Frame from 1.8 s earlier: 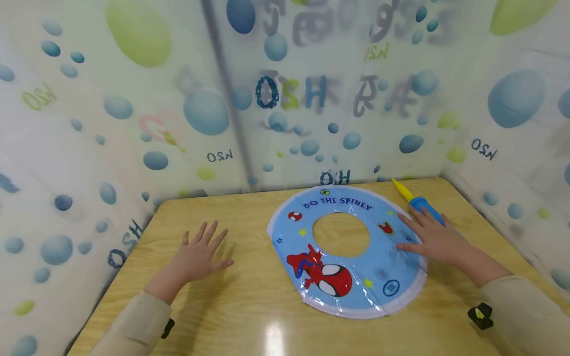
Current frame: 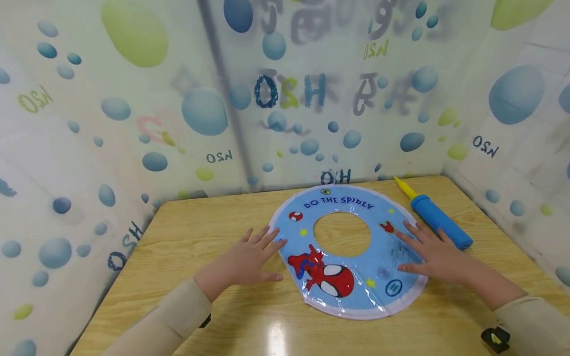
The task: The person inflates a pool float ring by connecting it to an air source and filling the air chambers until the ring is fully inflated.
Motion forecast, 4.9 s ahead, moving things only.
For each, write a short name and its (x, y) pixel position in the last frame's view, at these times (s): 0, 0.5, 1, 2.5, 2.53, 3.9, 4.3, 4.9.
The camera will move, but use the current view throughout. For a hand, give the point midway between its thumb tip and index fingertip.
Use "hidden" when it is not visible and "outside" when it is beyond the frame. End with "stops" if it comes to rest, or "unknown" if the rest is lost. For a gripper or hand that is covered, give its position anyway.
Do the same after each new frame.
blue Spider-Man pool float ring: (348, 255) (348, 255) (348, 254) (331, 257) (330, 257) (315, 254) stops
right hand: (392, 250) (386, 262) (385, 270) (372, 264) (371, 264) (362, 261) stops

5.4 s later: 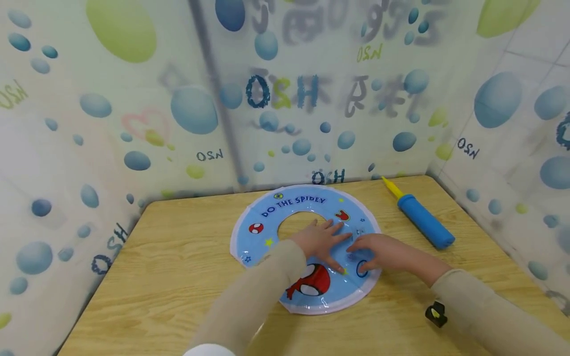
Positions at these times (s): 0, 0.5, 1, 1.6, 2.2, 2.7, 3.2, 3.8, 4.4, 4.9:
right hand: (347, 262) (347, 264) (344, 266) (345, 265) (347, 265) (349, 266) (353, 269) (361, 272) (398, 251) (423, 241)

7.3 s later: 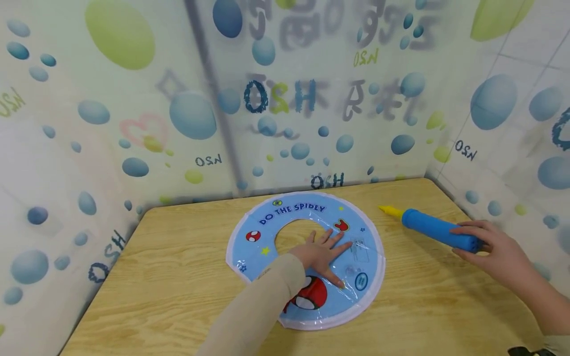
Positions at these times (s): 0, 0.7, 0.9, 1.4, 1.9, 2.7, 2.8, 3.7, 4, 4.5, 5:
blue hand pump with yellow nozzle: (433, 227) (436, 225) (433, 224) (424, 231) (419, 245) (415, 250) (414, 248) (384, 236) (378, 233) stops
right hand: (449, 243) (472, 224) (470, 224) (464, 225) (458, 227) (449, 233) (446, 230) (401, 216) (388, 217) stops

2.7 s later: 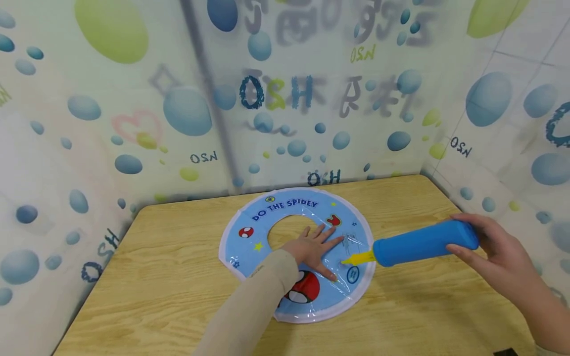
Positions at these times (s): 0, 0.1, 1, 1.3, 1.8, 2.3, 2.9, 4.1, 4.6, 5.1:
blue Spider-Man pool float ring: hidden hidden hidden hidden hidden hidden hidden hidden (247, 261) (226, 265)
blue hand pump with yellow nozzle: (412, 246) (411, 245) (381, 233) (376, 230) (372, 231) (373, 230) (407, 249) (385, 253) (362, 255) (339, 260)
right hand: (446, 229) (442, 227) (398, 213) (386, 214) (380, 213) (384, 212) (446, 234) (422, 244) (397, 247) (372, 251)

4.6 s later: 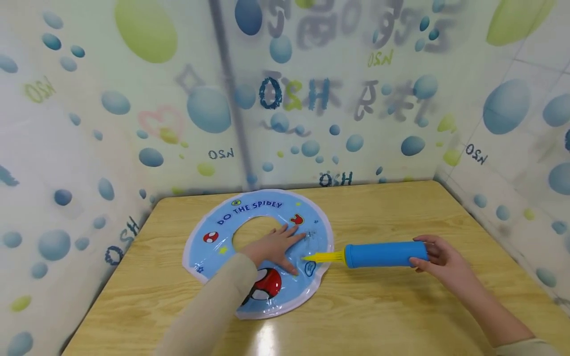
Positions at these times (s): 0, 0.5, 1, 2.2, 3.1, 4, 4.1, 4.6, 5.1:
blue Spider-Man pool float ring: (259, 255) (238, 258) (235, 258) (235, 259) (235, 259) (232, 261) stops
blue hand pump with yellow nozzle: (372, 255) (349, 258) (345, 257) (347, 255) (361, 254) (407, 246) (407, 244) (389, 250) (346, 257)
left hand: (299, 254) (279, 255) (287, 258) (316, 259) (320, 259) (314, 259) (313, 261) (311, 264) (312, 266)
right hand: (408, 248) (382, 251) (376, 250) (379, 247) (396, 247) (451, 232) (454, 232) (435, 242) (382, 251)

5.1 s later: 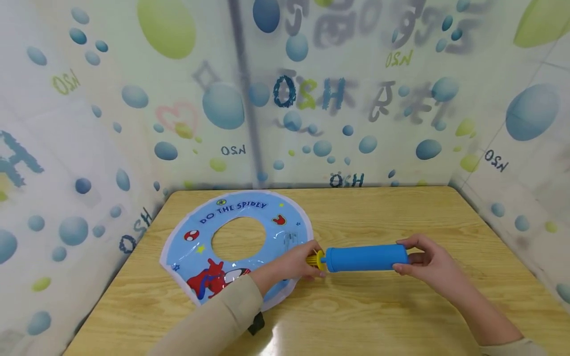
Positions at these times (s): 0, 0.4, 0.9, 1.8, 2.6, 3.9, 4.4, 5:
blue hand pump with yellow nozzle: (354, 259) (352, 258) (397, 247) (360, 254) (380, 248) (347, 258) (376, 260) (416, 266)
left hand: (320, 267) (318, 264) (316, 257) (315, 258) (317, 254) (317, 257) stops
right hand: (393, 255) (391, 251) (448, 239) (401, 250) (422, 240) (385, 255) (419, 257) (464, 264)

